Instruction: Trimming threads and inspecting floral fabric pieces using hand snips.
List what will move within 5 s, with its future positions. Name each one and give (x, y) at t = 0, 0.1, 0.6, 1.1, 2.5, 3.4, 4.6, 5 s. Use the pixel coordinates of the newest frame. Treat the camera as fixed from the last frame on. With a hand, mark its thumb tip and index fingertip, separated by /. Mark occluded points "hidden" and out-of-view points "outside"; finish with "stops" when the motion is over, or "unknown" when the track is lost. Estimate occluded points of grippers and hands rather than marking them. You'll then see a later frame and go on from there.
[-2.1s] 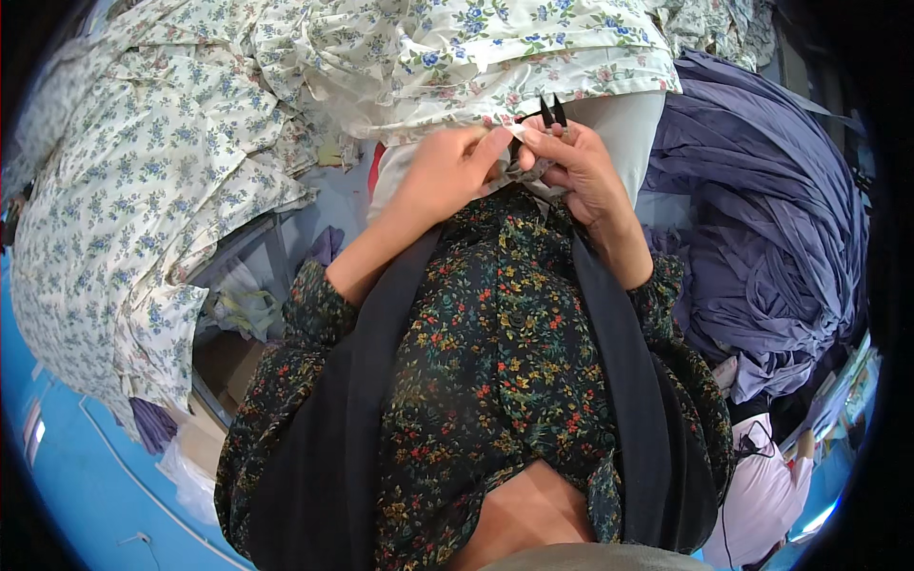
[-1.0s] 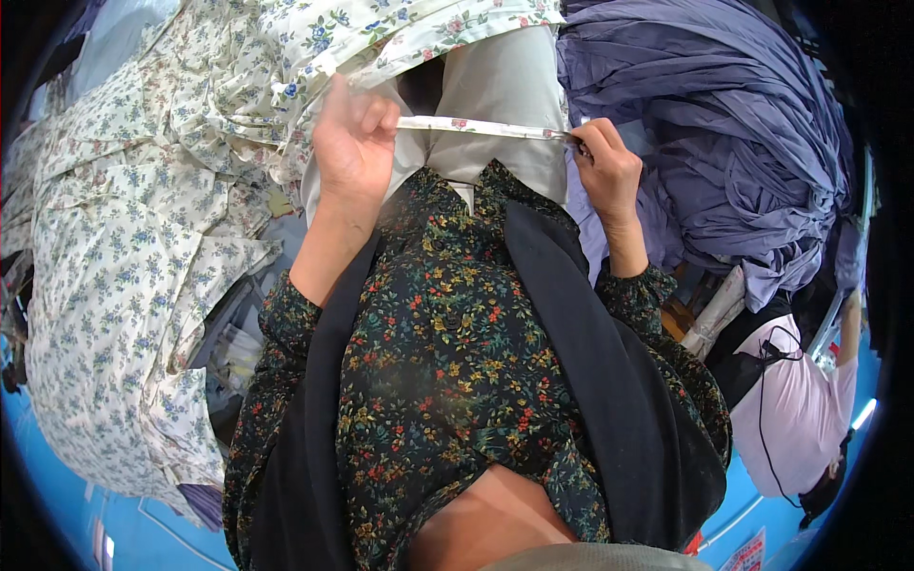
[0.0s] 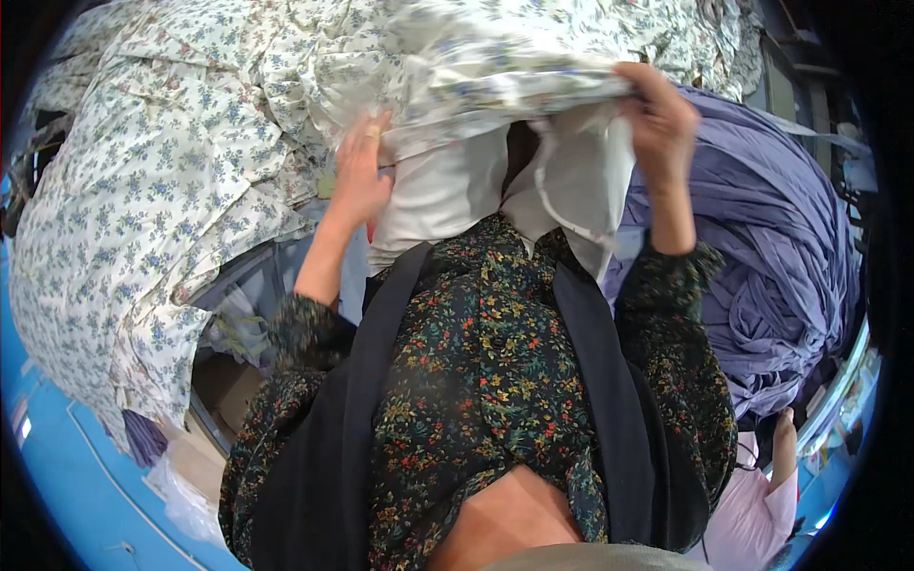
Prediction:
black thread snips: hidden hidden hidden (599, 187) (627, 209) (606, 178) (580, 178) (611, 206)
white floral fabric piece with ties: (493, 64) (523, 70) (526, 82) (526, 100) (546, 89) (536, 98) (538, 96) (541, 86)
left hand: (387, 159)/(393, 115) (387, 146)/(398, 108) (272, 119)/(272, 105) (461, 83)/(479, 71) (548, 108)/(533, 133) (556, 156)/(549, 172) (558, 159)/(547, 176) (511, 98)/(511, 111)
right hand: (632, 93)/(629, 66) (755, 113)/(760, 90) (784, 206)/(791, 210) (586, 188)/(579, 191) (605, 213)/(587, 220) (572, 176)/(573, 172) (582, 181)/(581, 178) (586, 210)/(582, 204)

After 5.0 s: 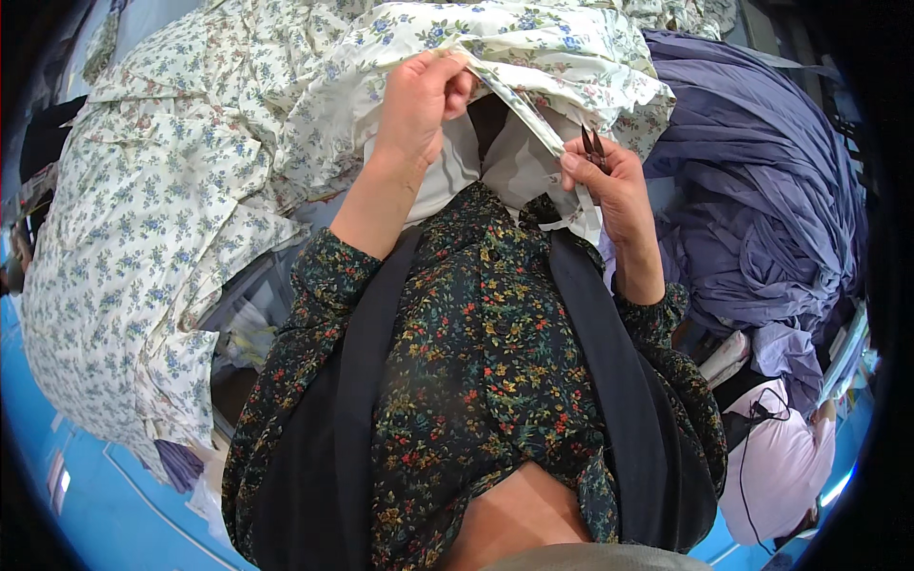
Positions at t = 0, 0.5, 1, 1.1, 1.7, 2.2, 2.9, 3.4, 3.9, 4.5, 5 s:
black thread snips: (594, 151) (623, 164) (632, 158) (623, 159) (588, 143) (570, 145) (574, 163) (568, 141) (549, 150) (530, 145) (555, 144)
white floral fabric piece with ties: (493, 40) (521, 49) (523, 51) (525, 52) (517, 58) (515, 57) (508, 50) (494, 77) (485, 74) stops
left hand: (464, 59)/(467, 71) (430, 35)/(436, 47) (533, 129)/(553, 116) (564, 155)/(579, 142) (549, 147)/(547, 158) (548, 140)/(550, 153) (471, 117)/(476, 135) (492, 125)/(505, 125) (497, 146)/(496, 140) (503, 151)/(499, 151) (511, 134)/(505, 140)
right hand: (568, 160)/(564, 154) (597, 174)/(589, 160) (610, 172)/(596, 164) (607, 173)/(592, 168) (561, 155)/(562, 151) (584, 154)/(576, 149) (553, 156)/(561, 145) (549, 149)/(540, 142) (536, 154)/(551, 139) (521, 148)/(538, 133) (550, 149)/(550, 144)

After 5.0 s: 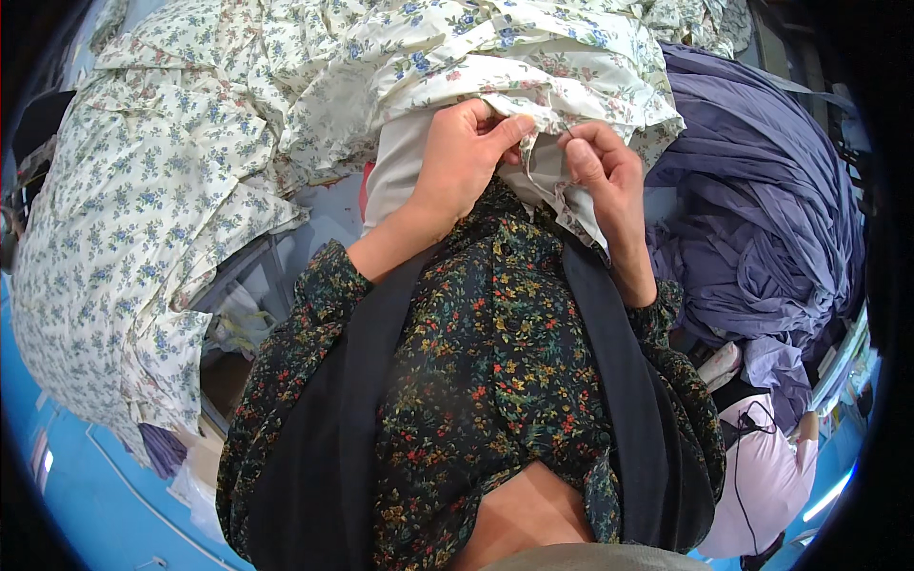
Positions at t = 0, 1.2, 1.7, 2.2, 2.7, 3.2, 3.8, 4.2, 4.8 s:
black thread snips: (574, 138) (600, 143) (617, 139) (595, 137) (631, 135) (604, 143) (584, 173) (586, 150) (601, 153)
white floral fabric piece with ties: (514, 61) (523, 55) (539, 48) (539, 53) (535, 51) (538, 53) (532, 51) (526, 42) (531, 23)
left hand: (532, 125)/(525, 131) (546, 121)/(542, 120) (529, 100)/(547, 88) (545, 127)/(547, 126) (554, 130)/(555, 132) (551, 134)/(549, 141) (533, 119)/(535, 124) (509, 80)/(510, 82) (495, 33)/(511, 31)
right hand: (569, 143)/(568, 138) (579, 142)/(570, 146) (591, 138)/(592, 138) (560, 136)/(562, 138) (606, 134)/(597, 132) (570, 149)/(569, 147) (573, 179)/(577, 171) (555, 155)/(544, 157) (571, 152)/(559, 156)

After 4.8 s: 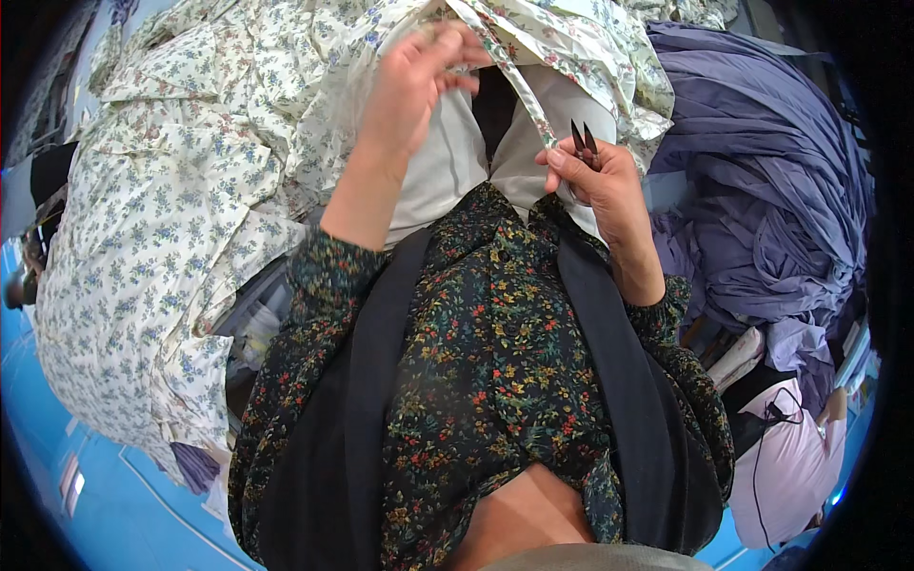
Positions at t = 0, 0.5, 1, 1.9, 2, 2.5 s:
black thread snips: (586, 148) (588, 157) (594, 128) (647, 199) (658, 181) hidden
white floral fabric piece with ties: (493, 26) (494, 37) (496, 36) (507, 34) (510, 37) (404, 34)
left hand: (458, 42)/(474, 37) (502, 95)/(506, 106) (517, 119)/(521, 128) (459, 60)/(462, 66) (479, 87)/(481, 90) (428, 121)/(433, 142)
right hand: (554, 152)/(543, 157) (555, 163)/(548, 167) (566, 130)/(563, 125) (624, 208)/(624, 209) (634, 177)/(645, 163) (501, 10)/outside

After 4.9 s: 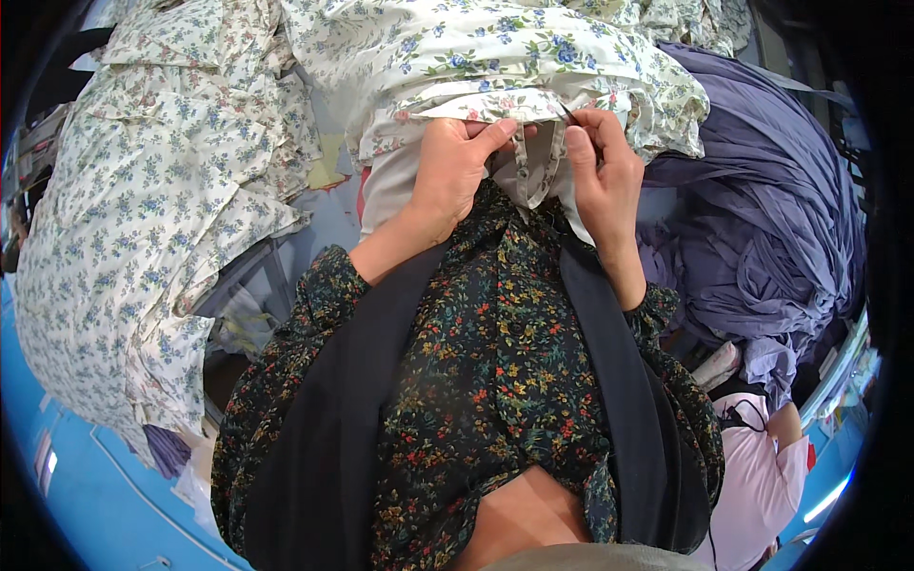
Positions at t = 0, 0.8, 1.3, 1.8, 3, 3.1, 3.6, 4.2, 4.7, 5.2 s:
black thread snips: (577, 126) (572, 131) (569, 139) (571, 142) (573, 136) (571, 141) (593, 145) (569, 134) (547, 125) (569, 125)
left hand: (513, 121)/(520, 114) (521, 127)/(525, 124) (517, 124)/(522, 126) (520, 126)/(527, 122) (525, 134)/(531, 131) (524, 132)/(532, 130) (524, 132)/(534, 132) (503, 109)/(503, 108) (512, 115)/(513, 104) (503, 182)/(514, 186)
right hand: (569, 130)/(577, 120) (556, 128)/(573, 123) (554, 138)/(572, 131) (553, 141)/(571, 134) (558, 137)/(576, 131) (559, 141)/(577, 134) (564, 140)/(568, 141) (628, 92)/(598, 80) (538, 126)/(557, 114) (542, 144)/(535, 147)

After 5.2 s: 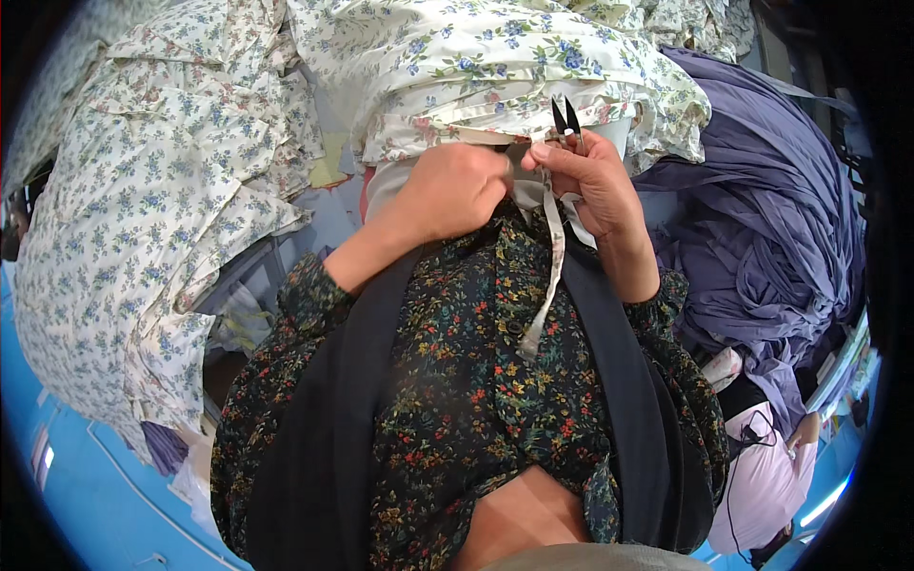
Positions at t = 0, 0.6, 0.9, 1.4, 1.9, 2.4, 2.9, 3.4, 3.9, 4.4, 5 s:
black thread snips: (568, 128) (563, 129) (608, 127) (589, 153) (589, 164) (598, 109) (587, 139) (606, 149) (614, 147) (596, 121) (569, 88)
white floral fabric piece with ties: (517, 71) (528, 50) (521, 46) (518, 7) (531, 16) (525, 24) (520, 18) (530, 32) (534, 39) (534, 54) (521, 51)
left hand: (503, 183)/(514, 187) (510, 81)/(530, 96) (503, 73)/(530, 82) (465, 3)/(512, 19) (525, 78)/(518, 52) (527, 98)/(500, 56) (480, 52)/(473, 25) (526, 97)/(523, 112) (527, 105)/(524, 115) (444, 53)/(438, 60) (535, 139)/(522, 130)
right hand: (542, 147)/(535, 150) (538, 118)/(548, 111) (581, 120)/(580, 122) (564, 155)/(553, 160) (571, 169)/(562, 182) (579, 102)/(573, 101) (559, 143)/(554, 140) (579, 156)/(575, 148) (595, 156)/(584, 150) (681, 200)/(684, 204) (549, 93)/(537, 104)

